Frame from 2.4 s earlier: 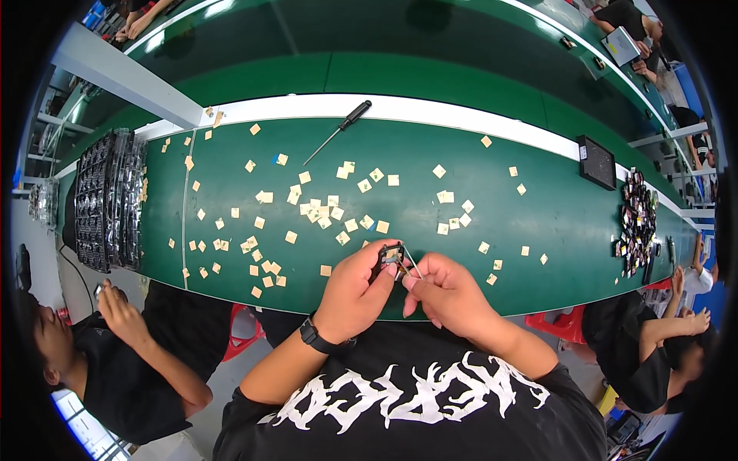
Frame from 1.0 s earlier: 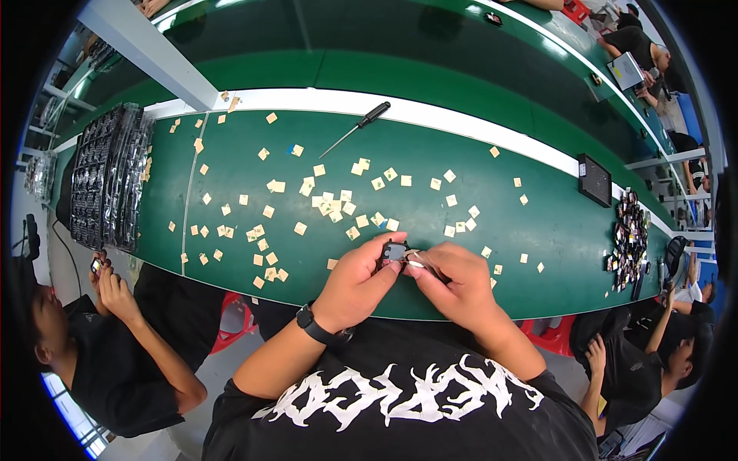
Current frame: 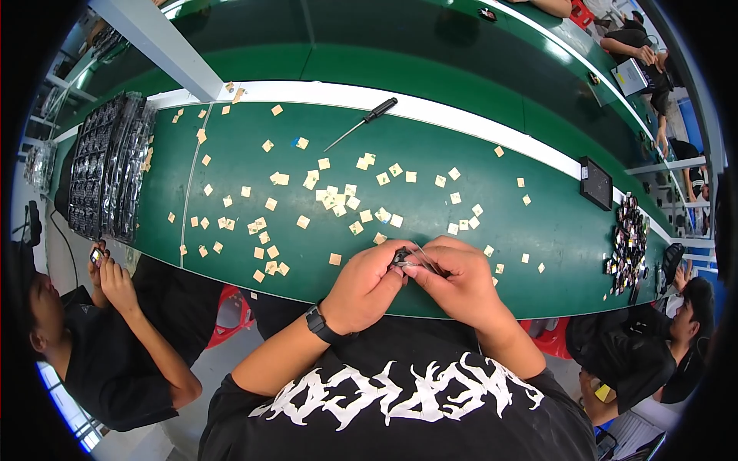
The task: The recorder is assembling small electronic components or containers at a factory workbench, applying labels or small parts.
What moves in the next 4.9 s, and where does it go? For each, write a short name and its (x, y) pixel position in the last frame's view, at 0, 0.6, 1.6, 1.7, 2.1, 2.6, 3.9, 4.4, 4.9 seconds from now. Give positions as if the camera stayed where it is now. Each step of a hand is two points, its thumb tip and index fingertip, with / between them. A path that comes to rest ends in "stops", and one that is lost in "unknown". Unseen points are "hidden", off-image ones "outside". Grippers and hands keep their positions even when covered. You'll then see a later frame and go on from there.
small black watch module: (401, 258) (402, 267) (383, 259) (385, 257) (327, 234) (215, 228) (166, 203) stops
left hand: (400, 272)/(412, 252) (399, 280)/(415, 257) (385, 254)/(401, 254) (387, 253)/(402, 254) (333, 240)/(332, 212) (220, 231)/(209, 207) (208, 211)/(181, 190) (249, 212)/(238, 189) (371, 256)/(375, 228)
right hand: (412, 271)/(411, 265) (407, 267)/(421, 266) (542, 244)/(530, 256) (549, 246)/(536, 257) (605, 248)/(593, 271) (611, 246)/(623, 249) (606, 272)/(610, 273) (608, 279)/(610, 280) (583, 283)/(592, 274)

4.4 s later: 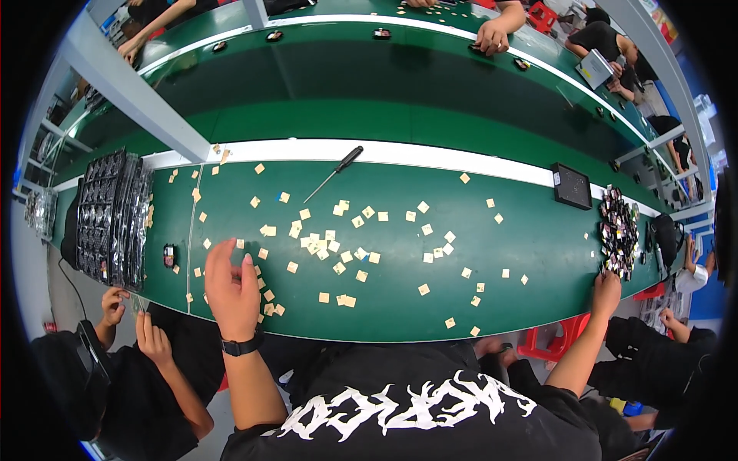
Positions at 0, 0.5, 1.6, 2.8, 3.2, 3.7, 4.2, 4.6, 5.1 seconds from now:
small black watch module: hidden (581, 265) (388, 296) (378, 288) (379, 286) (378, 288) (374, 288) stops
left hand: (246, 261)/(234, 241) (356, 292)/(357, 266) (393, 311)/(393, 279) (380, 297)/(383, 273) (380, 296)/(382, 272) (380, 298)/(382, 273) (374, 298)/(381, 276) (374, 297)/(380, 272) (369, 297)/(378, 269)
right hand: (603, 275)/(606, 276) (573, 285)/(580, 275) (406, 309)/(405, 295) (400, 295)/(406, 292) (399, 295)/(410, 295) (400, 295)/(413, 295) (398, 297)/(411, 297) (391, 302)/(397, 294) (392, 307)/(389, 294)

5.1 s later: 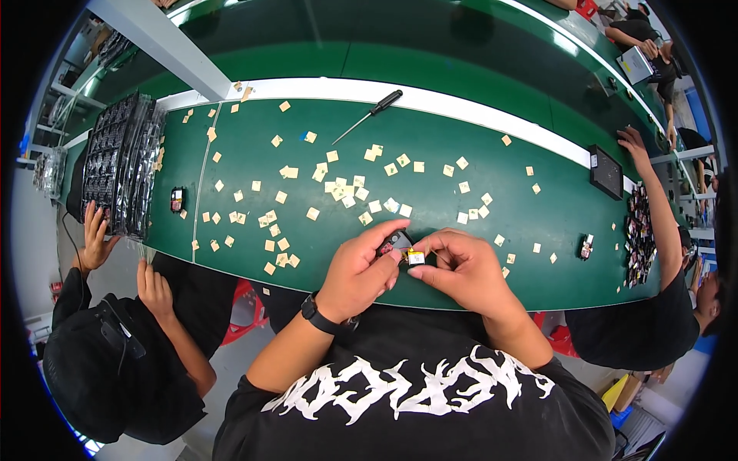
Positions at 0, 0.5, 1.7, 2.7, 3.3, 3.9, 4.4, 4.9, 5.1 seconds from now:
small black watch module: (398, 243) (396, 239) (403, 238) (393, 235) (384, 230) (387, 235) (388, 237) (395, 243) (342, 229)
small black watch module: (586, 245) (586, 245) (586, 245) (586, 245) (586, 245) (589, 245) (591, 244) (589, 241) (538, 241)
left hand: (395, 254)/(407, 225) (395, 245)/(409, 223) (401, 250)/(412, 228) (391, 248)/(408, 225) (382, 236)/(396, 215) (390, 243)/(397, 216) (382, 253)/(397, 214) (389, 263)/(395, 222) (339, 244)/(336, 208)
right hand: (419, 268)/(417, 253) (421, 257)/(421, 235) (415, 247)/(416, 244) (411, 251)/(412, 227) (397, 264)/(393, 227) (531, 220)/(535, 193) (582, 240)/(596, 233) (575, 236)/(590, 220) (528, 246)/(546, 219)

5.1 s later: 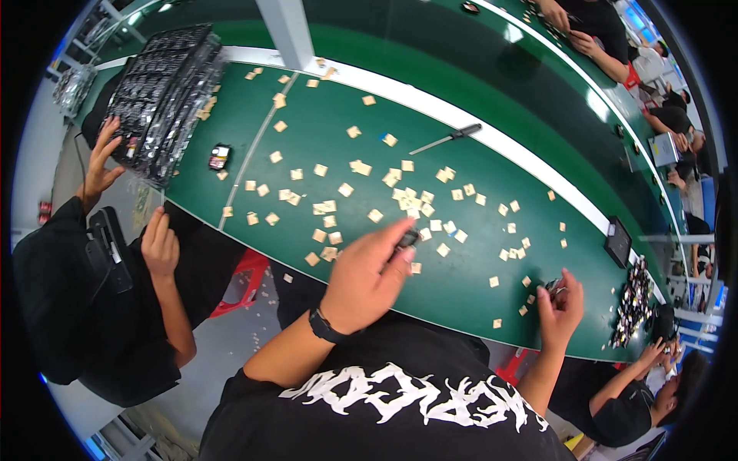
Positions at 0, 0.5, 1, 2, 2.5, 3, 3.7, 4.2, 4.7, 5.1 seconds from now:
small black watch module: (407, 240) (239, 153) stops
small black watch module: (556, 289) (501, 285) (473, 287) (444, 269) (443, 271) (448, 270) (449, 271) (441, 265) stops
left hand: (396, 252)/(403, 218) (242, 155)/(231, 143) (362, 229)/(357, 186) (436, 281)/(445, 259) (436, 281)/(446, 263) (439, 277)/(447, 261) (435, 276)/(446, 262) (433, 271)/(445, 264) (437, 276)/(447, 272) (438, 279)/(448, 273)
right hand: (543, 292)/(564, 272) (482, 292)/(502, 261) (447, 295)/(467, 259) (474, 282)/(481, 277) (475, 288)/(477, 282) (465, 289)/(469, 285) (455, 292)/(471, 294) (461, 281)/(470, 274) (455, 276)/(456, 273) (450, 278)/(449, 274)

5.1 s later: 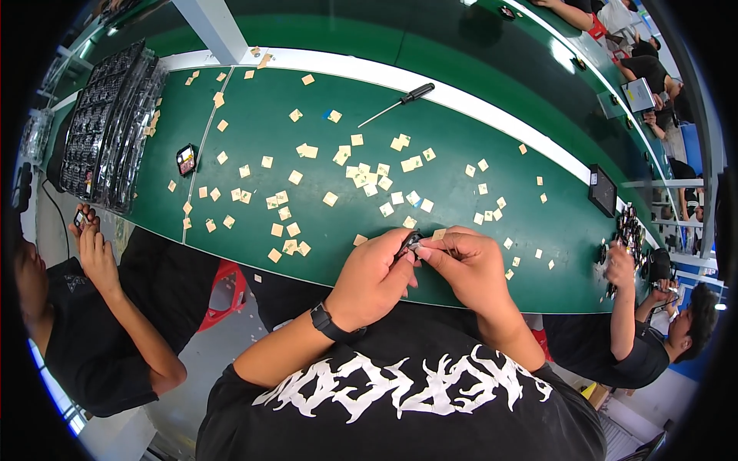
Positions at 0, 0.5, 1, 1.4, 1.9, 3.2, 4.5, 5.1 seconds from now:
small black watch module: (411, 244) (413, 251) (404, 246) (398, 247) (400, 237) (169, 181) (166, 187) (166, 187)
small black watch module: hidden (606, 255) (606, 255) (606, 255) (608, 252) (595, 247) (390, 227) (389, 231)
metal tweezers: hidden hidden hidden hidden hidden hidden (416, 227) (420, 244)
left hand: (410, 255)/(421, 247) (410, 262)/(423, 257) (395, 240)/(415, 239) (389, 236)/(404, 241) (396, 246)/(406, 220) (164, 186)/(155, 179) (384, 237)/(379, 199) (380, 239)/(381, 207)
right hand: (423, 252)/(422, 247) (418, 251)/(436, 249) (508, 243)/(506, 243) (592, 257)/(594, 260) (599, 241)/(611, 245) (578, 241)/(596, 236) (423, 234)/(428, 253) (397, 247)/(410, 246)

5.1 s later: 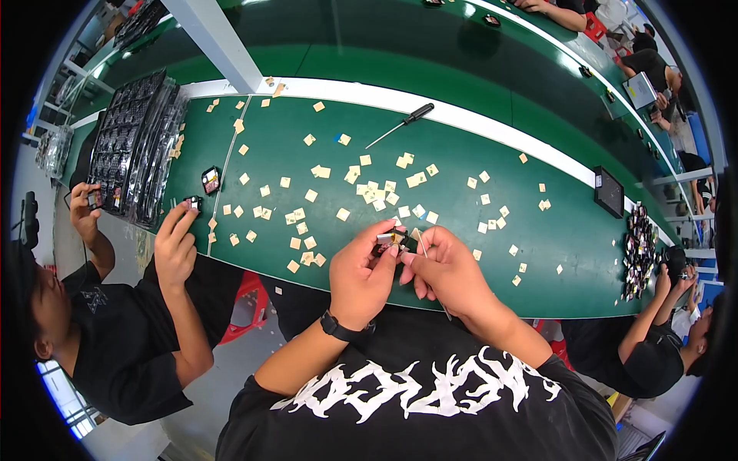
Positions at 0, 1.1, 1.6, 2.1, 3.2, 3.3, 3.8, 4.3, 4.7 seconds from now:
metal tweezers: (427, 254) hidden hidden hidden (435, 267) (434, 264) (429, 260) hidden hidden
tan square backing paper: hidden hidden (433, 245) (434, 254) (423, 265) (422, 263) (418, 260) (424, 261) (410, 281)
left hand: (390, 251)/(390, 222) (394, 250)/(402, 230) (396, 256)/(402, 236) (395, 255)/(403, 235) (395, 257)/(405, 237) (396, 258)/(403, 236) (396, 259)/(402, 234) (395, 260)/(399, 231) (386, 253)/(391, 224)
right hand: (405, 257)/(417, 256) (415, 248)/(421, 245) (417, 253)/(417, 248) (422, 262)/(422, 256) (425, 265)/(418, 252) (425, 264)/(417, 251) (424, 258)/(417, 249) (409, 253)/(407, 243) (402, 267)/(395, 239)

